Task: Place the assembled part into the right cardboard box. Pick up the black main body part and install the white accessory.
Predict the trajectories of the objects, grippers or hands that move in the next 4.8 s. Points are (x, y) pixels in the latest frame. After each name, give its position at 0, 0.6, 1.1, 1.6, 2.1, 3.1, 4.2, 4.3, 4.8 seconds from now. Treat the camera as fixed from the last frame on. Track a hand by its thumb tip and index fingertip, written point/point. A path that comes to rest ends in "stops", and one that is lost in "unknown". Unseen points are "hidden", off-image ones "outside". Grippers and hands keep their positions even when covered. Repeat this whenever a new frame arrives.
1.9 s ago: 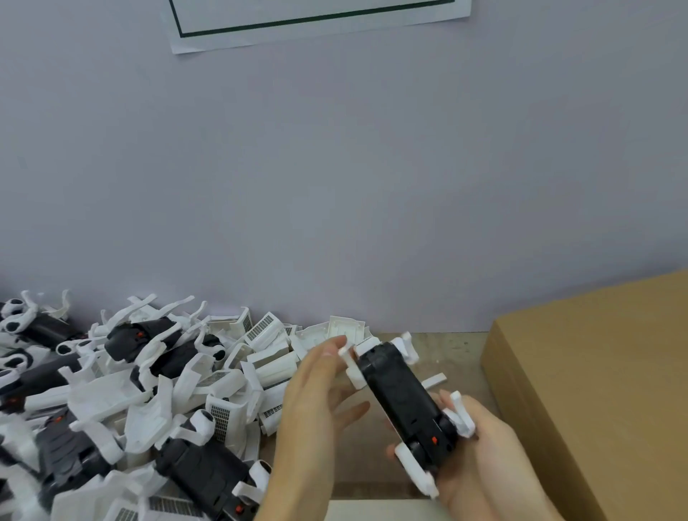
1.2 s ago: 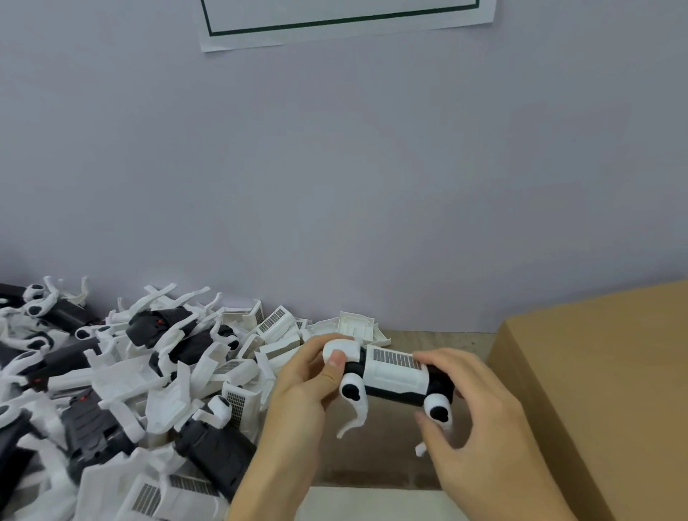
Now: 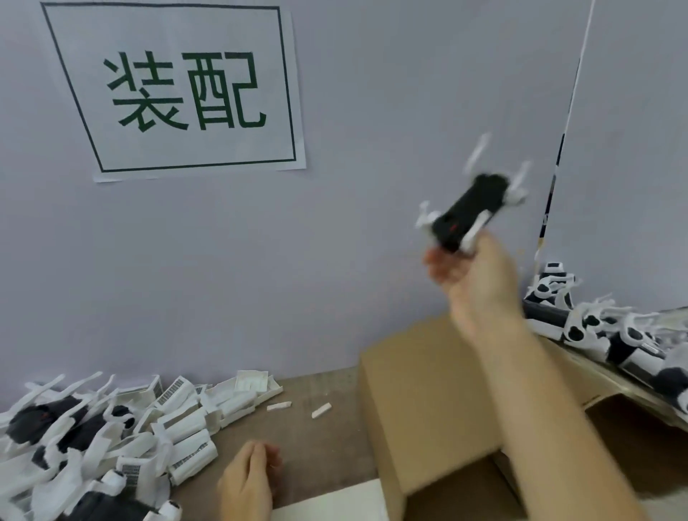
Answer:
black robot dog body with white legs: (113, 509) (113, 509) outside (237, 451) (315, 406) (244, 416) (259, 414) (235, 418) (211, 428)
left hand: (260, 445)/(281, 456) (284, 475)/(291, 461) (109, 519)/(148, 475) (226, 466)/(251, 443) (273, 437)/(285, 430) (251, 407)/(258, 403) (266, 424)/(266, 404) (227, 421)/(241, 413) (198, 415)/(234, 418)
right hand: (466, 234)/(443, 229) (320, 431)/(302, 419) (307, 465)/(286, 460) (278, 441)/(257, 466) (298, 421)/(314, 399) (232, 457)/(240, 435) (259, 412)/(272, 387) (276, 403)/(285, 380) (262, 442)/(250, 431)

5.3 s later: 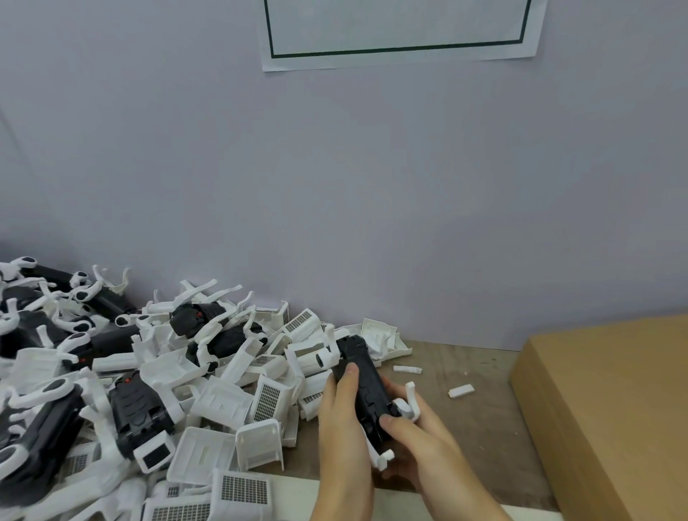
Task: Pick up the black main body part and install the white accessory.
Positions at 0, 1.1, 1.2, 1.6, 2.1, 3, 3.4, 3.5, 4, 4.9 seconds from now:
black robot dog body with white legs: (367, 391) (364, 394) (366, 394) (310, 361) (200, 349) (403, 397) (405, 395) (411, 395) (407, 384) (432, 400)
white cover with grid pattern: (259, 445) (259, 445) (259, 445) (259, 445) (318, 423) (422, 385) (435, 373) (417, 379) (408, 385) (430, 407)
left hand: (355, 366)/(371, 369) (348, 369)/(363, 368) (351, 369)/(365, 368) (282, 348)/(320, 334) (183, 316)/(201, 304) (387, 369)/(385, 367) (382, 357)/(395, 370) (389, 356)/(401, 372) (417, 375)/(381, 376) (433, 382)/(428, 374)
right hand: (378, 424)/(365, 382) (379, 441)/(353, 400) (375, 437)/(355, 401) (371, 427)/(356, 399) (253, 432)/(253, 438) (423, 394)/(416, 358) (425, 389)/(435, 346) (406, 397)/(417, 349) (415, 395)/(417, 368) (445, 378)/(419, 363)

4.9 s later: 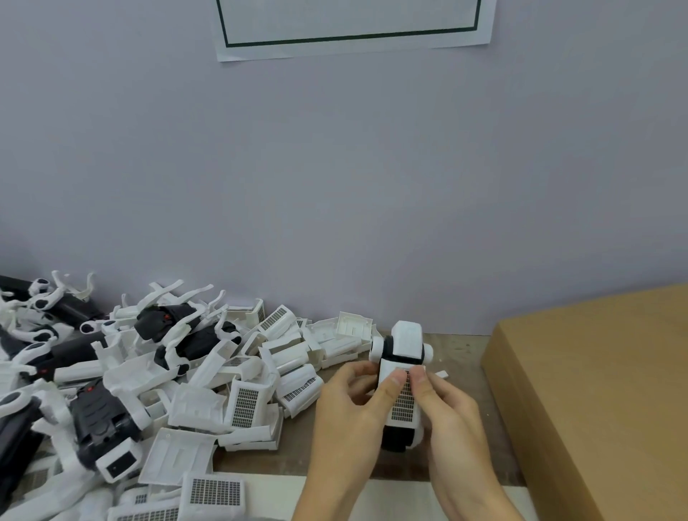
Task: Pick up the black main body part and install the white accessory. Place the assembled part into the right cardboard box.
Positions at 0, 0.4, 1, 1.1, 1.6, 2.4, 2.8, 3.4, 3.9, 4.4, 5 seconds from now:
black robot dog body with white legs: (401, 389) (403, 393) (399, 382) (400, 380) (395, 384) (405, 364) (389, 376) (384, 364) (395, 354) outside hidden
white cover with grid pattern: (401, 395) (401, 397) (399, 382) (401, 375) (395, 382) (408, 351) (400, 353) (384, 357) (406, 345) hidden hidden
left hand: (402, 371)/(398, 363) (392, 366)/(411, 394) (393, 373)/(414, 376) (401, 381)/(416, 371) (392, 369)/(416, 375) (362, 352)/(378, 344) (341, 343)/(362, 335) (350, 342)/(355, 330) (321, 320)/(338, 331) (322, 354)/(344, 355) (352, 376)/(369, 376)
right hand: (412, 366)/(388, 353) (409, 375)/(391, 365) (404, 370)/(391, 363) (408, 364)/(391, 361) (402, 376)/(391, 361) (408, 366)/(390, 376) (422, 361)/(382, 381) (406, 398)/(398, 341) (406, 382)/(397, 359) outside (409, 395)/(385, 387)

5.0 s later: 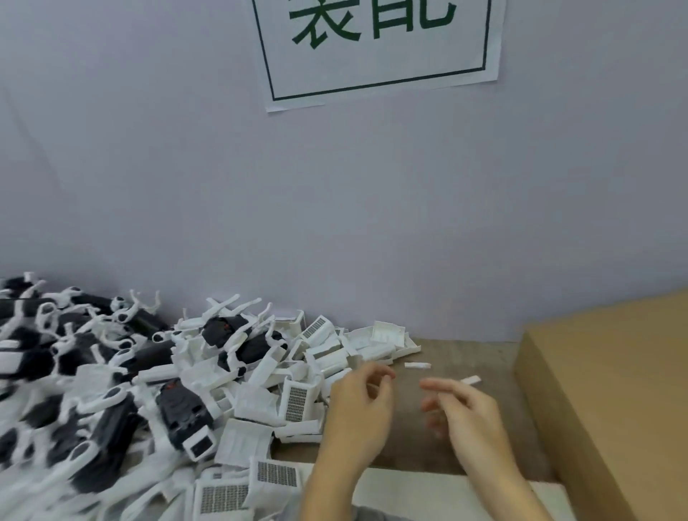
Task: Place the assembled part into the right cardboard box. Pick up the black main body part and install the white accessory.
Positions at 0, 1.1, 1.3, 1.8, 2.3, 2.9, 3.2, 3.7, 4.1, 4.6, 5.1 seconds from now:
black robot dog body with white legs: (226, 329) (228, 327) (226, 328) (242, 297) (401, 334) (430, 359) (393, 373) (392, 373) (399, 373) (433, 389) (441, 393)
left hand: (386, 376)/(400, 376) (258, 331)/(238, 309) (248, 319)/(236, 309) (261, 262)/(246, 271) (384, 347)/(400, 347) (392, 385)/(418, 365) (392, 357)/(401, 354) (398, 361)/(396, 353) (409, 370)/(410, 361) (418, 403)/(448, 383) (437, 403)/(454, 373)
right hand: (439, 395)/(416, 386) (430, 406)/(409, 403) (430, 406)/(409, 402) (433, 409)/(411, 403) (427, 398)/(408, 400) (414, 375)/(411, 360) (387, 413)/(398, 350) (384, 419)/(385, 382) (393, 419)/(385, 386) (415, 390)/(440, 337) (435, 359)/(435, 364)

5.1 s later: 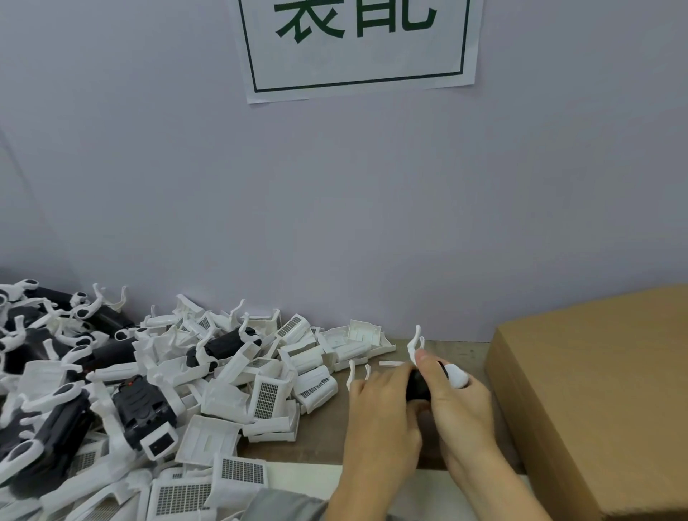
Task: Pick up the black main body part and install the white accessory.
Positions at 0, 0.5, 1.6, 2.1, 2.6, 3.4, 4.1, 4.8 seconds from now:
black robot dog body with white legs: (417, 384) (402, 358) (347, 372) (354, 372) (355, 371) (353, 376) (357, 368) (353, 368)
left hand: (413, 397)/(430, 367) (394, 367)/(412, 355) (341, 349)/(372, 355) (346, 345)/(365, 357) (347, 348)/(363, 355) (344, 353)/(364, 363) (341, 355)/(377, 370) (375, 347)/(379, 368)
right hand: (412, 354)/(412, 359) (400, 361)/(413, 334) (383, 423)/(355, 401) (365, 399)/(357, 407) (365, 406)/(359, 411) (362, 402)/(352, 396) (369, 401)/(362, 404) (368, 382)/(365, 366)

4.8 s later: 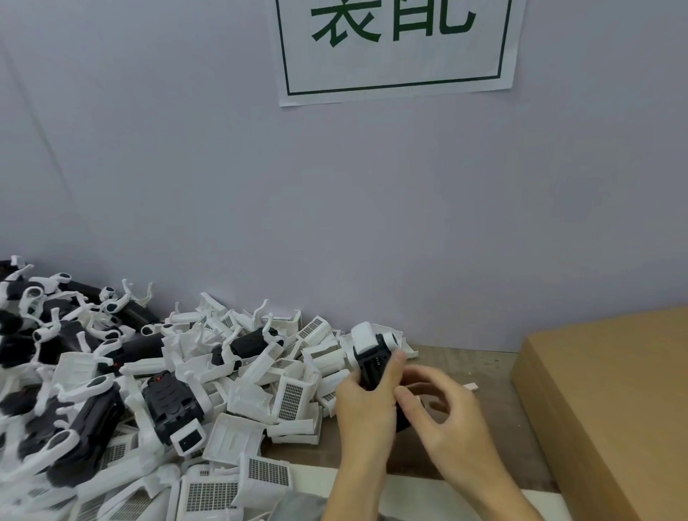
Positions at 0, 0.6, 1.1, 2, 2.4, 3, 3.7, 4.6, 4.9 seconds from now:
black robot dog body with white legs: (380, 373) (395, 372) (285, 316) (354, 340) (402, 374) (421, 373) (404, 372) (413, 369) (415, 366)
white cover with grid pattern: (331, 391) (331, 391) (331, 391) (436, 376) (454, 375) (434, 368) (410, 374) (415, 367) (418, 367)
left hand: (403, 352)/(405, 374) (376, 352)/(396, 349) (264, 300)/(289, 291) (339, 315)/(361, 318) (391, 348)/(407, 352) (410, 353)/(430, 350) (404, 351)/(416, 348) (414, 359)/(426, 355) (423, 364)/(426, 353)
right hand: (395, 389)/(392, 372) (418, 378)/(406, 367) (340, 387)/(343, 361) (443, 375)/(431, 364) (448, 361)/(457, 348) (417, 363)/(438, 330) (416, 371)/(411, 348) (425, 358)/(405, 355) (425, 362)/(414, 353)

